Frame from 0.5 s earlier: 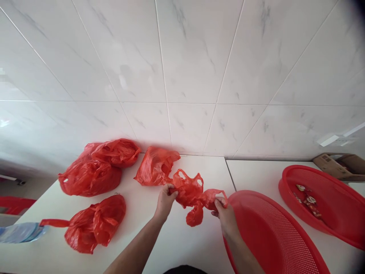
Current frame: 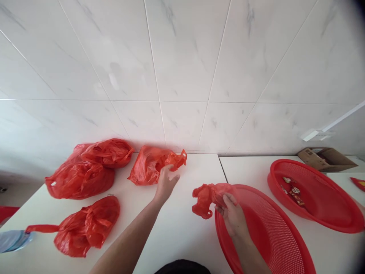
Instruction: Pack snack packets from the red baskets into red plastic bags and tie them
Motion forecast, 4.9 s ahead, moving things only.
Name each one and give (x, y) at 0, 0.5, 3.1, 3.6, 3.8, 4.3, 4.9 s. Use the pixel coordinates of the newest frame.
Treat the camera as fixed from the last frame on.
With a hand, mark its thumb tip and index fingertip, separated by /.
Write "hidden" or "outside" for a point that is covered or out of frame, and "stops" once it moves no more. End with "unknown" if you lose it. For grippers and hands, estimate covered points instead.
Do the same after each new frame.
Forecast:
red plastic bag: (210, 198) (200, 198) (178, 226) (179, 220) (178, 213) (182, 214) (177, 215)
round red plastic basket: (265, 232) (265, 232) (265, 232) (260, 240) (258, 242) (249, 215) (233, 205)
left hand: (179, 177)/(174, 169) (179, 194)/(177, 196) (160, 216)/(158, 218) (157, 207)/(153, 220) (157, 205)/(154, 217) (168, 218)/(163, 218) (163, 226)/(162, 219)
right hand: (223, 194)/(221, 195) (235, 195)/(234, 195) (181, 238)/(180, 226) unknown

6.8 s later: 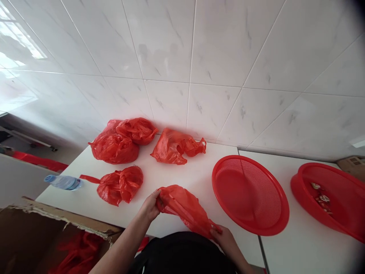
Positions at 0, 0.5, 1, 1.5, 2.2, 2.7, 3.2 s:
red plastic bag: (187, 209) (191, 213) (195, 211) (193, 201) (192, 202) (198, 200) (203, 199)
round red plastic basket: (250, 195) (250, 195) (250, 195) (250, 195) (249, 190) (272, 164) (358, 193)
round red plastic basket: (331, 199) (331, 199) (331, 199) (331, 199) (331, 199) (331, 199) (347, 202)
left hand: (164, 190)/(162, 191) (170, 191)/(170, 197) (175, 186)/(177, 192) (172, 180)/(177, 182) (177, 190)/(175, 187) unknown
right hand: (209, 228)/(210, 234) (222, 216)/(215, 221) (221, 214)/(219, 214) (227, 214)/(221, 212) (250, 214)/(246, 214) (263, 188)/(259, 189) (328, 216)/(328, 209)

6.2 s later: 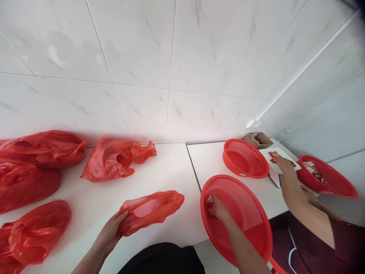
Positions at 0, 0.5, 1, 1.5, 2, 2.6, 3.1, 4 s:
red plastic bag: (152, 211) (154, 210) (149, 212) (149, 212) (139, 204) (140, 236) (145, 233) (147, 226)
handful of snack packets: (214, 180) (191, 193) (147, 210) (146, 210) (141, 201) hidden hidden hidden

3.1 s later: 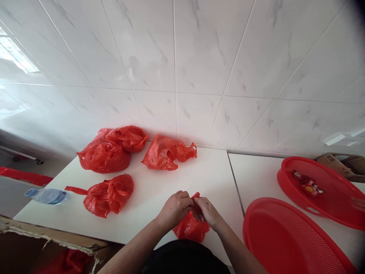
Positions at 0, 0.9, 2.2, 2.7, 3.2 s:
red plastic bag: (191, 225) (191, 219) (140, 191) (136, 189) (136, 189)
red plastic bag: (186, 152) (186, 152) (186, 152) (189, 152) (193, 166)
left hand: (189, 206)/(193, 211) (181, 211)/(181, 213) (141, 191)/(147, 182) (186, 154)/(188, 141) (181, 167)/(186, 169)
right hand: (195, 196)/(196, 212) (202, 198)/(197, 196) (213, 213)/(211, 210) unknown

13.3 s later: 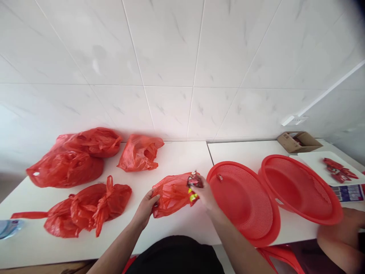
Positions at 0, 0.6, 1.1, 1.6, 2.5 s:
red plastic bag: (172, 194) (171, 198) (170, 198) (166, 200) (165, 206)
handful of snack packets: (194, 186) (168, 194) (168, 194) (168, 194) (173, 197)
small wrapped snack: (220, 177) (215, 177) (211, 177) hidden hidden
left hand: (162, 195)/(162, 191) (158, 192)/(157, 188) (154, 193)/(151, 187) (149, 197)/(144, 187) (142, 191)/(150, 191)

